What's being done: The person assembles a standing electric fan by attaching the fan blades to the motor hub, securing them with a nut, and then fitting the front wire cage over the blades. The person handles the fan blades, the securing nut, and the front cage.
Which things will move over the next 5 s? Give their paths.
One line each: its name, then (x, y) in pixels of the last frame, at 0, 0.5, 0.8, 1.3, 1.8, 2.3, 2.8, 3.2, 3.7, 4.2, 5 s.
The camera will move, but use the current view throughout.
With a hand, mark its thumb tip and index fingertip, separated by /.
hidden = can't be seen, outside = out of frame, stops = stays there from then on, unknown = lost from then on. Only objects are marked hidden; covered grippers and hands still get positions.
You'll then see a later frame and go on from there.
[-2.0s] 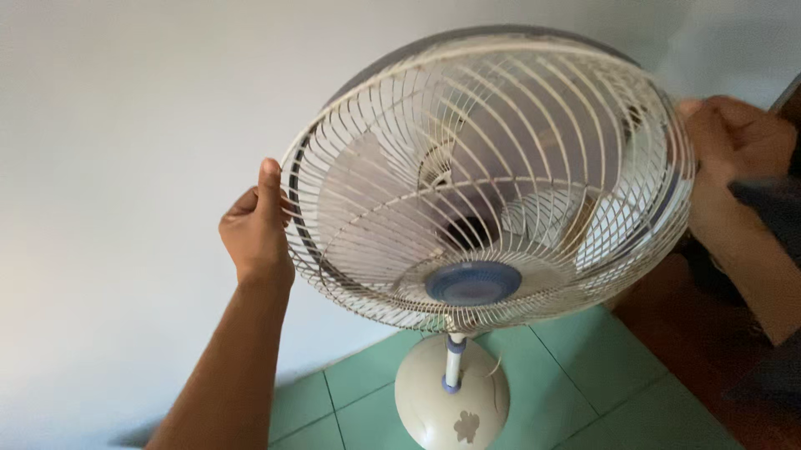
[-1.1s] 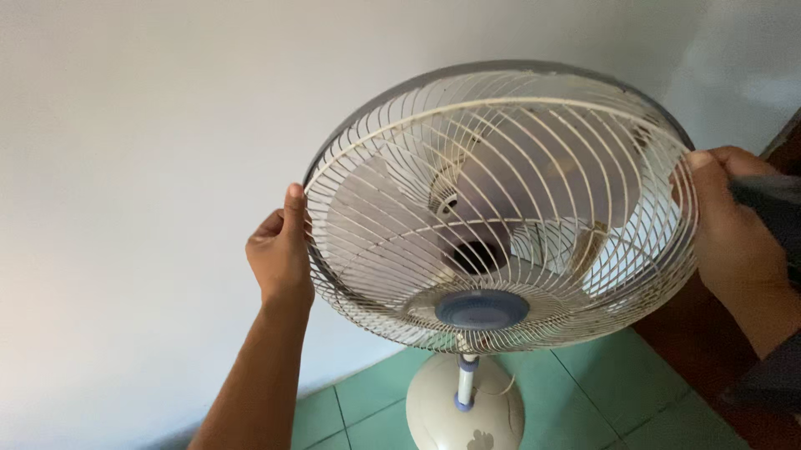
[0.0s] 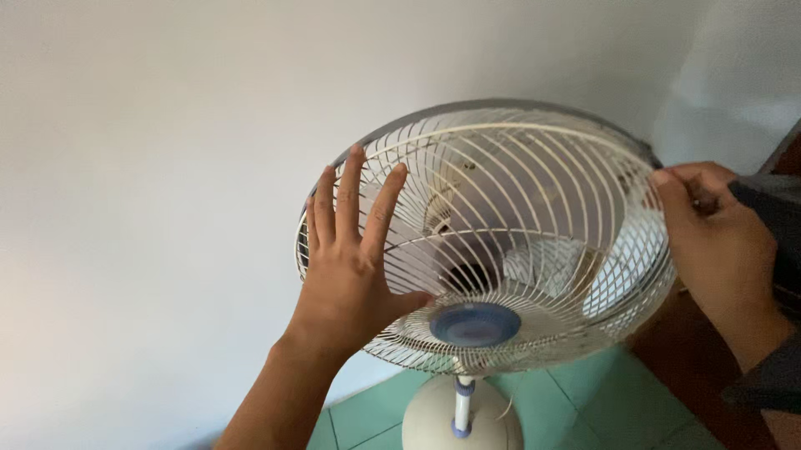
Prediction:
white wire front fan cage with blue center cap: (486, 250) (516, 260) (520, 257) (519, 255) (521, 257) (535, 254) stops
left hand: (434, 307)/(401, 162) (439, 311)/(410, 162) (441, 315)/(415, 155) (443, 307)/(416, 155) (443, 310)/(414, 162) (454, 304)/(424, 151) (460, 305)/(431, 158) (457, 302)/(390, 125) (464, 297)/(395, 131) (451, 306)/(383, 139) (406, 315)/(328, 191)
right hand: (660, 175)/(662, 180) (726, 201)/(716, 189) (704, 207)/(682, 204) (685, 211)/(682, 202) (678, 218)/(677, 221) (693, 225)/(686, 164) (610, 285)/(686, 138) (599, 277)/(677, 136) (520, 325)/(550, 180) (480, 286)/(462, 140) (466, 272)/(501, 139)

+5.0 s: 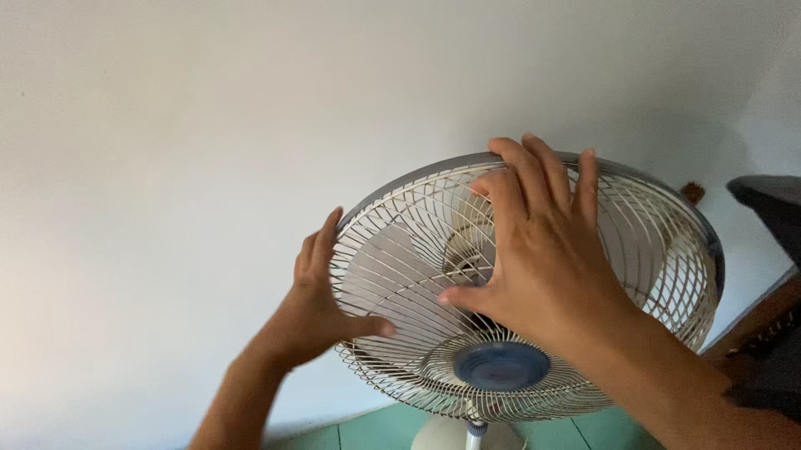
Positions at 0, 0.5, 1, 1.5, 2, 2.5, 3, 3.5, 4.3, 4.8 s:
white wire front fan cage with blue center cap: (516, 292) (503, 288) (496, 283) (476, 278) (481, 280) (464, 279) (460, 278) (438, 269) (463, 275) (452, 269)
left hand: (391, 336)/(336, 215) (329, 314)/(322, 265) (322, 300)/(321, 270) (303, 317)/(305, 291) (339, 350)/(336, 321) (333, 354)/(331, 320) (317, 344)/(319, 319) (288, 300)/(307, 282) (273, 251)/(310, 286) (331, 382)/(352, 378)
right hand: (447, 303)/(486, 186) (446, 299)/(483, 188) (449, 291)/(479, 187) (450, 287)/(477, 186) (432, 287)/(460, 186) (423, 289)/(442, 190) (429, 284)/(446, 187) (431, 282)/(453, 186) (429, 281)/(457, 188) (415, 286)/(444, 194)

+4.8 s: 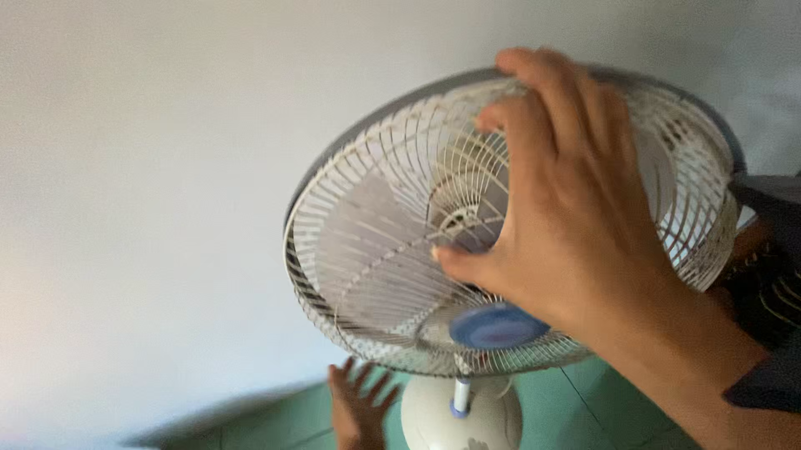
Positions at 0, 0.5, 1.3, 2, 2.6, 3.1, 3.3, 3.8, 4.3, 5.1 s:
white wire front fan cage with blue center cap: (503, 233) (498, 231) (494, 229) (487, 238) (475, 238) (480, 234) (478, 232) (502, 234) (507, 234) (486, 221)
left hand: (330, 365)/(353, 355) (352, 361)/(366, 352) (349, 348)/(363, 340) (344, 345)/(363, 334) (337, 350)/(353, 344) (336, 334)/(353, 326) (301, 332)/(305, 325) (336, 157)/(339, 148) (306, 182)/(313, 171) (291, 325)/(308, 322)
right hand: (445, 257)/(494, 122) (448, 265)/(488, 142) (439, 257)/(480, 142) (651, 273)/(679, 212) (662, 297)/(689, 263) (639, 292)/(692, 271) (639, 299)/(676, 262) (649, 285)/(671, 267) (655, 269)/(665, 261) (671, 280)/(681, 293)

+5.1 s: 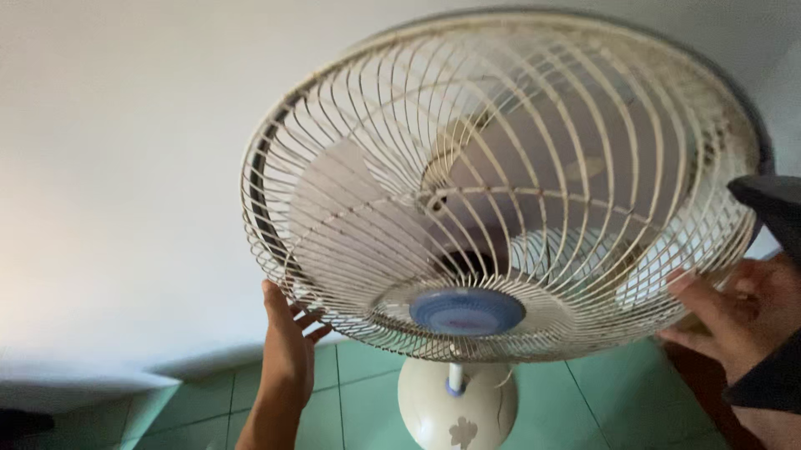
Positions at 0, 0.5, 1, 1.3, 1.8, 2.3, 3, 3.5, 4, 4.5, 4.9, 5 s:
white wire front fan cage with blue center cap: (493, 200) (470, 198) (468, 192) (461, 199) (472, 206) (461, 205) (469, 200) stops
left hand: (266, 289)/(292, 288) (346, 329)/(356, 331) (354, 332)/(366, 328) (351, 338)/(365, 330) (355, 337)/(374, 330) (353, 339)/(364, 341) (354, 328)/(359, 332) (284, 297)/(304, 268) (260, 274)/(284, 241) (245, 241)/(275, 225) (251, 236)/(274, 229) (251, 235)/(275, 229)
right hand: (703, 289)/(713, 306) (644, 288)/(685, 286) (642, 270)/(679, 283) (648, 283)/(666, 270) (554, 347)/(533, 343) (525, 339)/(517, 336) (521, 334)/(515, 325) (524, 339)/(515, 332) (530, 342)/(522, 335) (533, 345)/(530, 327) stops

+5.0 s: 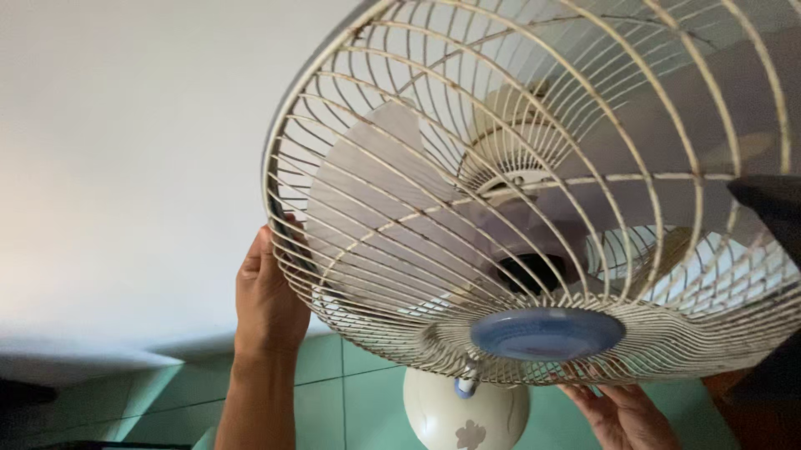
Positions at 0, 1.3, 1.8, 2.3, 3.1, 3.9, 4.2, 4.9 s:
white wire front fan cage with blue center cap: (541, 188) (548, 196) (551, 181) (594, 176) (583, 194) (569, 195) (561, 197) (498, 193)
left hand: (265, 226)/(295, 219) (266, 227)/(292, 216) (251, 223)/(285, 208) (353, 68)/(339, 61) (312, 173)/(275, 46) (324, 288)/(348, 276) (327, 291)/(351, 278) (375, 316)/(388, 307)
right hand: (593, 367)/(585, 350) (645, 385)/(560, 370) (634, 354)/(568, 345) (639, 365)/(569, 361) (652, 381)/(571, 355) (631, 369)/(557, 345) (625, 368)/(585, 349) (522, 365)/(521, 341)

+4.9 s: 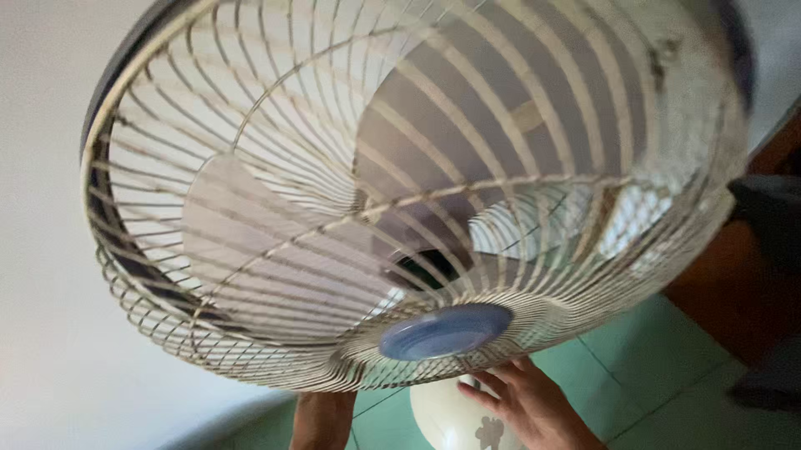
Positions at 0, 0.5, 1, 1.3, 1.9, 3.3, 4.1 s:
white wire front fan cage with blue center cap: (419, 190) (428, 194) (431, 201) (433, 199) (449, 206) (485, 177) (481, 191)
left hand: (328, 360)/(341, 344) (341, 367)/(346, 349) (328, 321)/(346, 298) (325, 320)/(345, 296) (310, 331)/(333, 302) (203, 369)/(262, 317) (175, 354)/(219, 313)
right hand: (491, 364)/(490, 336) (481, 350)/(478, 330) (490, 348)/(483, 328) (493, 356)/(488, 328) (512, 371)/(499, 371) unknown

